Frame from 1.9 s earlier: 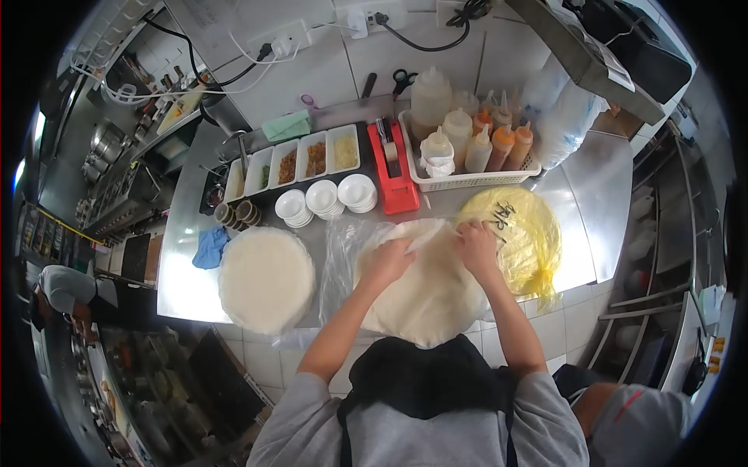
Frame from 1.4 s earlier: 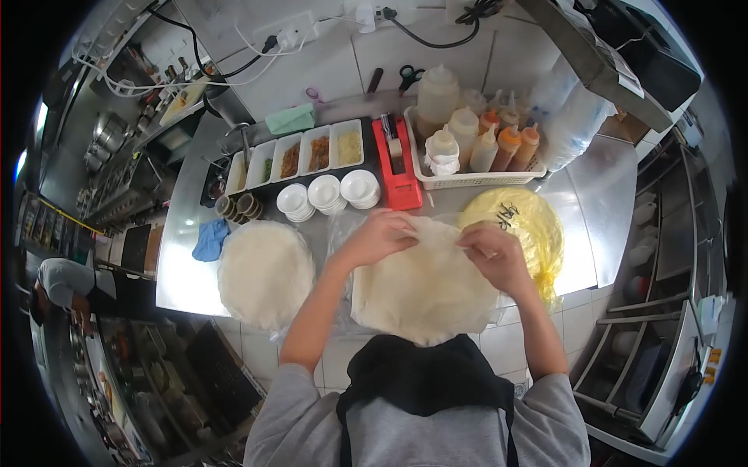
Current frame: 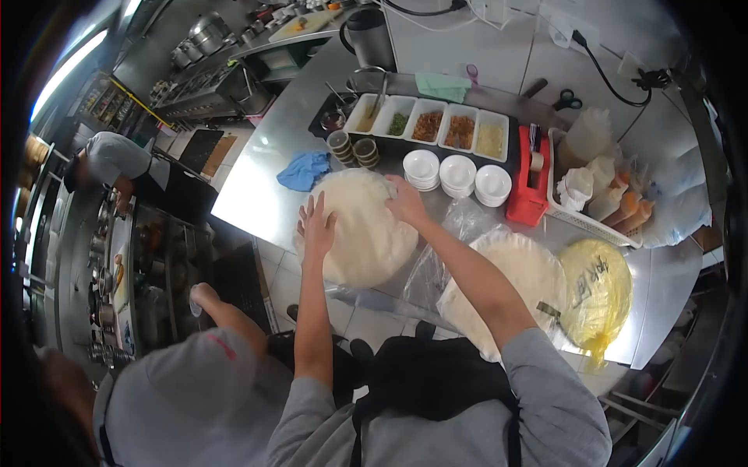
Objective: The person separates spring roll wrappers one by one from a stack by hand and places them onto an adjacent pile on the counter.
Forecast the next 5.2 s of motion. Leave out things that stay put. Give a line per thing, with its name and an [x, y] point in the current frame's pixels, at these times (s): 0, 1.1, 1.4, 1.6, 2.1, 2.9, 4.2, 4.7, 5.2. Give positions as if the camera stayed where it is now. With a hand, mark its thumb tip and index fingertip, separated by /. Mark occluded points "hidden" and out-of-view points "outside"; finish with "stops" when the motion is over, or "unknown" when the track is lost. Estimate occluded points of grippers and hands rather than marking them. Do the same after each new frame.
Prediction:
thin round spring roll wrapper: [360, 229] [384, 240] stops
small green leaf strip: [548, 309] [555, 312] [554, 312] [554, 314] [555, 320] [632, 315] stops
small green leaf strip: hidden hidden hidden hidden hidden [536, 307] [598, 303] stops
left hand: [335, 216]/[322, 195] [525, 355]/[534, 341] [525, 353]/[532, 337] [527, 350]/[535, 334] [530, 316]/[550, 296] [539, 326]/[550, 305] [533, 352]/[543, 331] [513, 331]/[514, 327] [530, 327]/[525, 325]
right hand: [386, 201]/[388, 174] [555, 318]/[558, 311] [554, 314]/[556, 313] [555, 320]/[557, 317] [549, 332]/[550, 324] [556, 326]/[559, 323] [605, 317]/[608, 311] [555, 328]/[543, 319] [552, 319]/[547, 312]

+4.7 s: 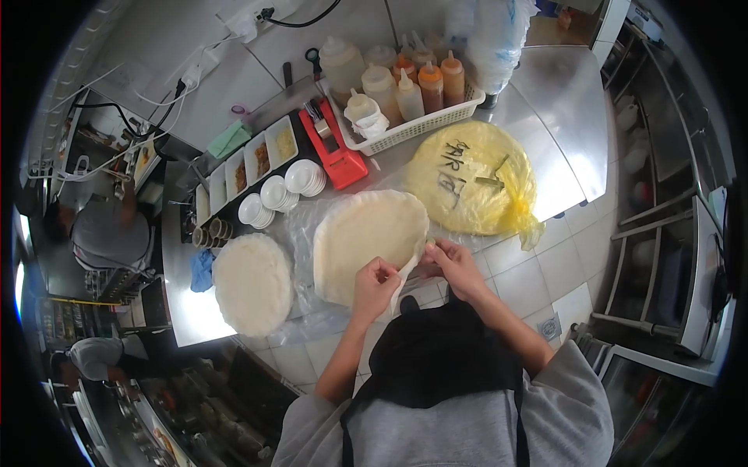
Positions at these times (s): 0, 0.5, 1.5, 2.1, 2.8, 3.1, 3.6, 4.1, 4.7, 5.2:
thin round spring roll wrapper: [368, 243] [364, 246] [359, 241] [359, 233] [334, 240] [311, 261] [261, 283] [254, 283] stops
thin round spring roll wrapper: hidden hidden hidden hidden [389, 250] [394, 268] [376, 240] [355, 262] [360, 258] [365, 257]
stack of spring roll wrappers: [370, 246] [365, 250] [368, 248] [365, 242] [372, 244] [388, 267] [378, 242] [362, 250] [367, 246] [370, 244]
left hand: [396, 276]/[394, 272] [408, 261]/[406, 262] [371, 261]/[363, 257] [367, 258]/[357, 248] [296, 256]/[290, 257] [253, 248]/[246, 249] [221, 250]/[217, 249] [367, 237]/[377, 237] [403, 244]/[401, 237] [406, 232]/[410, 235]
right hand: [429, 245]/[419, 244] [418, 240]/[416, 236] [401, 263]/[408, 237] [383, 274]/[379, 263] [414, 283]/[414, 278] [440, 285]/[440, 283] [438, 230]/[438, 216] [399, 256]/[397, 244] [414, 250]/[414, 249] [423, 254]/[425, 252]

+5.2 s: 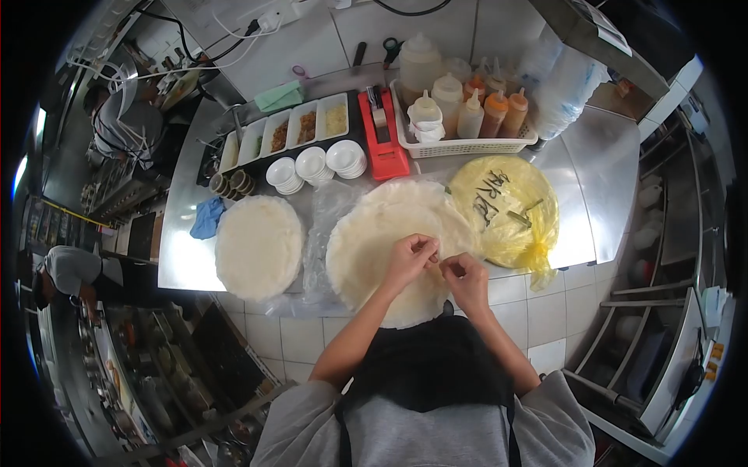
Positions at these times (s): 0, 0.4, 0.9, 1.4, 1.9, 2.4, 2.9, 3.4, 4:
thin round spring roll wrapper: [388, 253] [390, 252] [390, 253] [390, 252] [392, 253] [408, 269] [414, 271] [401, 268] [400, 256]
left hand: [435, 242]/[437, 246] [437, 243]/[439, 248] [435, 244]/[437, 251] [428, 251]/[421, 252] [434, 263]/[424, 258] [398, 288]/[400, 277] [407, 246]/[398, 244] [407, 243]/[399, 237] [372, 245]/[360, 247]
right hand: [444, 266]/[447, 266] [444, 269]/[447, 265] [450, 245]/[448, 251] [439, 252]/[449, 256] [431, 262]/[440, 261] [436, 288]/[443, 281] [437, 252]/[442, 256] [408, 243]/[418, 242] [415, 232]/[428, 215]

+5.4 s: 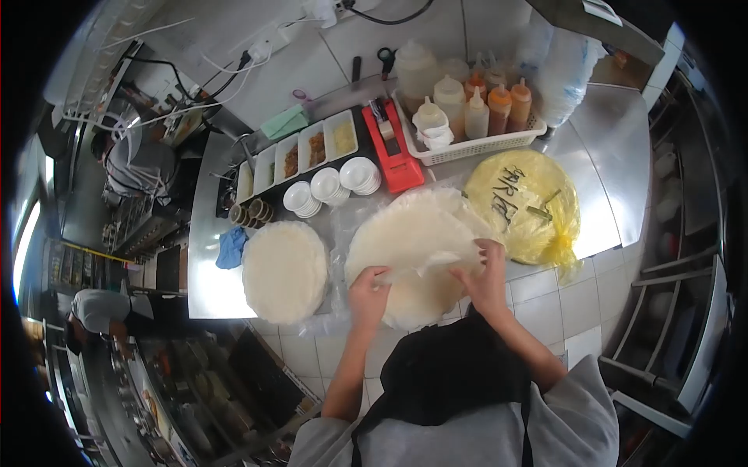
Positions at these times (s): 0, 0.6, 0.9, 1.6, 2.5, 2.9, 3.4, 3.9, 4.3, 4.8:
thin round spring roll wrapper: [415, 245] [413, 258] [422, 258] [328, 224] [249, 305] [259, 339] [248, 290] [288, 271] stops
thin round spring roll wrapper: hidden hidden hidden [437, 252] [422, 245] [422, 245] [422, 245] [422, 245] [420, 249] [429, 251]
stack of spring roll wrappers: [418, 251] [418, 251] [422, 250] [435, 254] [427, 248] stops
left hand: [392, 279]/[387, 271] [450, 268]/[448, 247] [430, 241]/[418, 235] [272, 225]/[277, 232] [235, 279]/[234, 278] [230, 313]/[229, 307] [211, 285]/[209, 274] [247, 268]/[241, 258] [390, 300]/[387, 285] [465, 311]/[472, 300]
right hand: [458, 269]/[477, 240] [454, 262]/[469, 229] [471, 266]/[481, 241] [480, 226]/[489, 240] [333, 269]/[320, 217] [258, 302]/[244, 284] [231, 256]/[237, 254] [278, 234]/[272, 228] [390, 287]/[393, 282] [482, 288]/[478, 294]

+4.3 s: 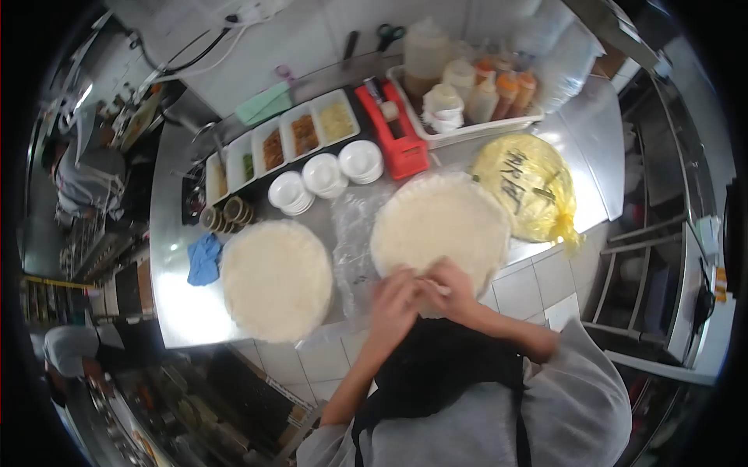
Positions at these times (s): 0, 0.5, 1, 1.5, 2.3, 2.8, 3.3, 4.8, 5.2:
plastic-wrapped tub of orange sauce: hidden hidden [613, 117] [613, 117] [613, 117] [584, 113] [603, 123] [380, 139] [380, 139]
left hand: [419, 296]/[416, 281] [489, 295]/[495, 283] [480, 296]/[488, 284] [490, 255]/[482, 255] [480, 260]/[476, 259] [447, 291]/[439, 288] [432, 301]/[427, 296] [272, 395]/[267, 389] [292, 376]/[289, 368]
right hand: [421, 283]/[424, 277] [502, 270]/[497, 276] [517, 262]/[509, 263] [485, 272]/[484, 268] [593, 159]/[592, 158] [589, 100]/[590, 101] [614, 103]/[616, 103] [208, 265]/[211, 263] [192, 284]/[194, 281]

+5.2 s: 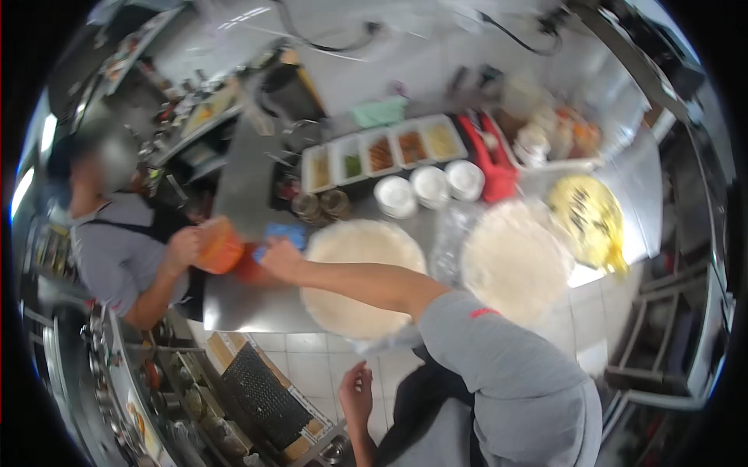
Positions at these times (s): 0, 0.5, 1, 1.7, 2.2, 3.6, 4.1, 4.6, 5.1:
thin round spring roll wrapper: [514, 263] [513, 270] [513, 270] [510, 271] [510, 270] [506, 270] [514, 269] [515, 272] [517, 279]
left hand: [367, 372]/[364, 365] [560, 312]/[558, 297] [560, 303]/[560, 298] [559, 275]/[553, 274] [560, 276]/[556, 275] [549, 251]/[542, 258] [546, 269]/[540, 275] [544, 254]/[537, 256] [532, 261]/[528, 265]
right hand: [272, 265]/[274, 263] [575, 289]/[574, 288] [575, 281]/[566, 288] [568, 289]/[562, 291] [568, 269]/[563, 273] [550, 258]/[546, 259] [555, 254]/[554, 249] [553, 253]/[554, 254] [563, 250]/[564, 251]

